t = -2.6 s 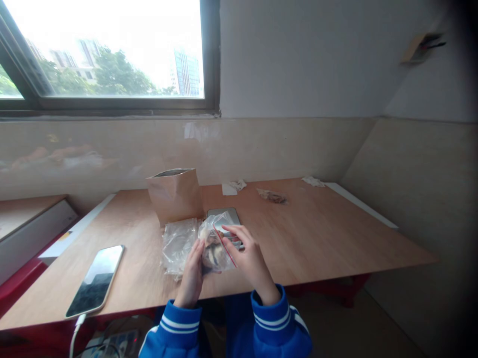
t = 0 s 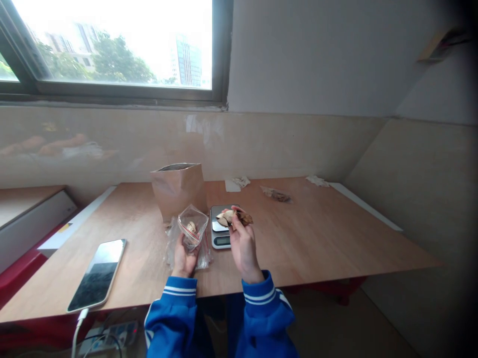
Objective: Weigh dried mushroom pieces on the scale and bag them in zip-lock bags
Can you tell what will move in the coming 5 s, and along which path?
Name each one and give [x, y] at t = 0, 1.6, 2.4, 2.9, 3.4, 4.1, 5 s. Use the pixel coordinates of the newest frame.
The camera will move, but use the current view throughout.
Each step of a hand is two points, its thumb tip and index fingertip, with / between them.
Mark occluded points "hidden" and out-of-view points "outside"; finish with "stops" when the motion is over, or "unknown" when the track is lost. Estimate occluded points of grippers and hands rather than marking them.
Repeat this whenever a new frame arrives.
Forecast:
brown kraft paper pouch: [179, 192] [179, 192] [169, 202] [170, 203] [169, 204] [176, 200] [176, 200]
handful of dried mushroom pieces: [233, 217] [180, 168] [165, 184] [168, 188] hidden hidden hidden
right hand: [235, 214]/[233, 208] [175, 169]/[174, 164] [163, 189]/[161, 179] [166, 191]/[167, 191] [162, 189]/[167, 192] [190, 231]/[193, 231] [191, 228]/[189, 232]

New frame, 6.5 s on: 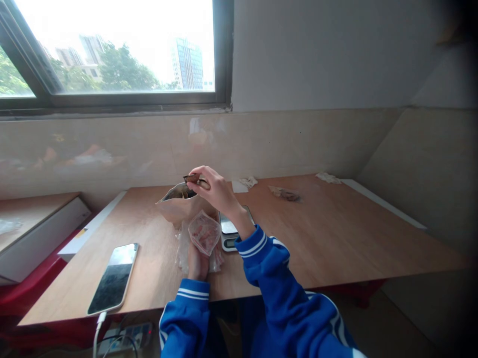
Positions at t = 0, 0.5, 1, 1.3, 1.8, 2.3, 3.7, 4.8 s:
brown kraft paper pouch: [184, 205] [184, 205] [182, 209] [183, 208] [183, 208] [182, 201] [188, 191] [188, 191]
handful of dried mushroom pieces: [196, 180] [187, 192] [187, 199] [194, 190] hidden hidden hidden hidden
left hand: [197, 231]/[205, 225] [197, 232]/[203, 227] [198, 232]/[202, 225] [199, 232]/[203, 226] [197, 232]/[203, 227] [195, 233]/[202, 229] [175, 228]/[181, 235] [197, 240]/[197, 242]
right hand: [189, 187]/[188, 180] [182, 194]/[180, 194] [184, 194]/[183, 198] [186, 193]/[186, 186] [184, 196]/[188, 198] [189, 194]/[190, 190] [224, 205]/[218, 204] [226, 254]/[223, 244]

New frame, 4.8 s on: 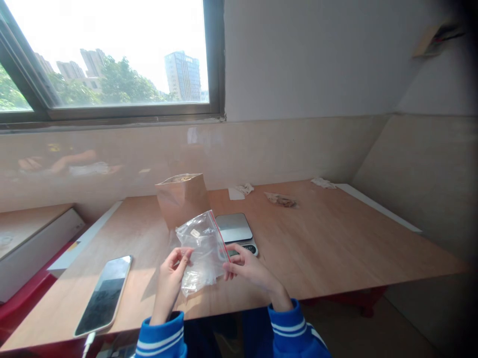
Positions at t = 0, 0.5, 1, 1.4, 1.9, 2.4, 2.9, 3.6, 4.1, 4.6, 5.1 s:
clear zip-lock bag with red seal: [202, 246] [194, 254] stops
clear zip-lock bag with red seal: [281, 200] [281, 200] [281, 200] [282, 198] [284, 202] [273, 233] [230, 243] [233, 239] [237, 248] [263, 234] [237, 243]
left hand: [192, 251]/[193, 253] [180, 252]/[166, 243] [204, 264]/[209, 254] [191, 282]/[207, 266] [179, 279]/[197, 260] [233, 246]/[228, 232] [231, 243]/[223, 250] [232, 245]/[231, 257] [218, 246]/[212, 260] [221, 242]/[226, 242] [219, 242]/[218, 231]
right hand: [222, 266]/[219, 255] [271, 221]/[270, 212] [277, 208]/[280, 198] [279, 209]/[279, 202] [281, 210]/[281, 208] [281, 232]/[275, 235] [238, 241]/[245, 249] [230, 250]/[215, 245] [251, 242]/[258, 257] [268, 234]/[254, 253] [253, 236]/[255, 230]

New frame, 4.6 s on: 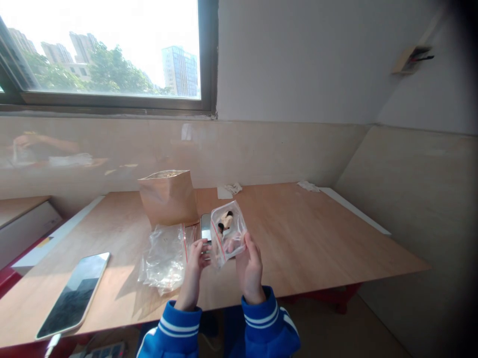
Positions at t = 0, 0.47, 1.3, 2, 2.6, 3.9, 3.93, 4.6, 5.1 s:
clear zip-lock bag with red seal: [228, 232] [214, 242] [215, 251] [214, 253] [205, 241] [182, 236] [180, 237] [173, 249] [173, 249]
handful of dried mushroom pieces: hidden hidden hidden [218, 239] [227, 239] [218, 236] [216, 235] [173, 176] [171, 168]
left hand: [202, 241]/[208, 241] [200, 241]/[202, 229] [201, 245]/[203, 233] [200, 243]/[203, 234] [188, 247]/[189, 229] [180, 253]/[176, 241] [177, 254]/[174, 243] [172, 260]/[175, 250] [174, 261]/[176, 251]
right hand: [247, 233]/[233, 252] [234, 236]/[237, 229] [216, 246]/[220, 229] [216, 245]/[222, 236] [226, 239]/[231, 231] [221, 232]/[219, 234] [221, 231]/[219, 233] [178, 180]/[175, 177] [176, 168]/[175, 163]

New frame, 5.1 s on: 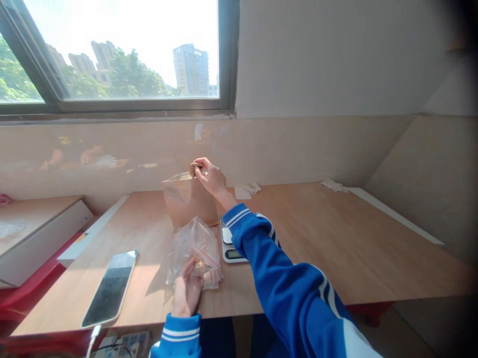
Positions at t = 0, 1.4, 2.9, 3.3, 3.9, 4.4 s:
brown kraft paper pouch: [188, 200] [186, 209] [185, 206] [184, 205] [188, 212] [188, 212]
handful of dried mushroom pieces: [196, 170] [185, 196] stops
left hand: [197, 261]/[198, 251] [195, 261]/[198, 254] [196, 260]/[197, 252] [194, 266]/[192, 246] [197, 269]/[193, 259] [197, 268]/[192, 259]
right hand: [198, 168]/[196, 164] [190, 191]/[200, 201] [192, 186]/[192, 184] [203, 184]/[198, 185] [204, 256]/[204, 260] [204, 253]/[203, 261]

